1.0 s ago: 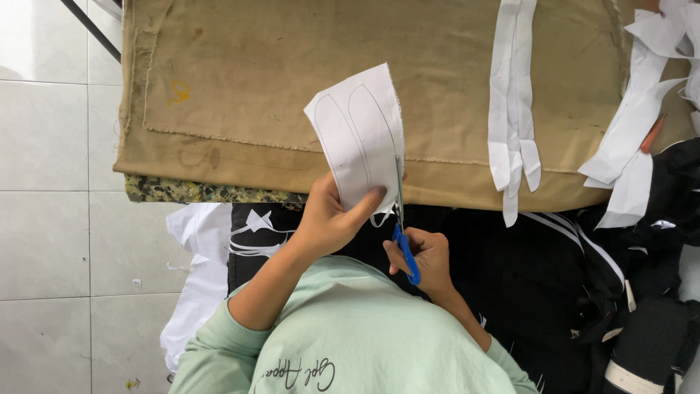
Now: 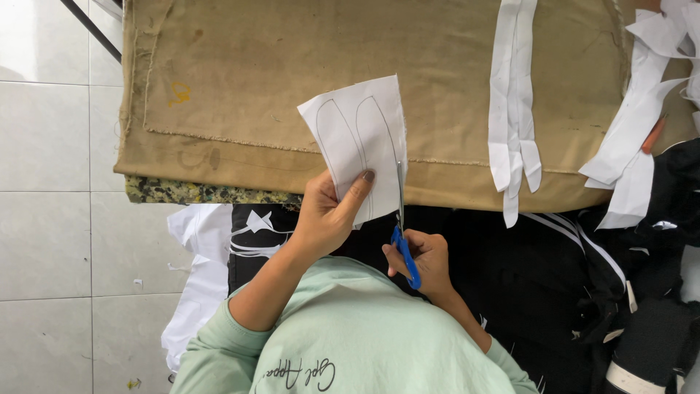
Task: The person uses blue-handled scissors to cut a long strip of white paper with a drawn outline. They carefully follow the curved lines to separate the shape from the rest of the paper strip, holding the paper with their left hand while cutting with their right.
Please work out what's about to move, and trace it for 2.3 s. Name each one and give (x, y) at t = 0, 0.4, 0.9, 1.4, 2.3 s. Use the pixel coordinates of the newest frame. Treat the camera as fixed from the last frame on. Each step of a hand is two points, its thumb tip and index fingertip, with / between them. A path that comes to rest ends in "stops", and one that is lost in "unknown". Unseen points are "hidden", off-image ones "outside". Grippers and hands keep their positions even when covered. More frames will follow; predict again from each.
white sheet with drawn outlines: (359, 146) (355, 150) (365, 160) (363, 160) (371, 170)
left hand: (365, 180)/(375, 179) (357, 172)/(365, 183) (365, 180)/(372, 197) (365, 175)/(372, 193) (366, 183)/(369, 207)

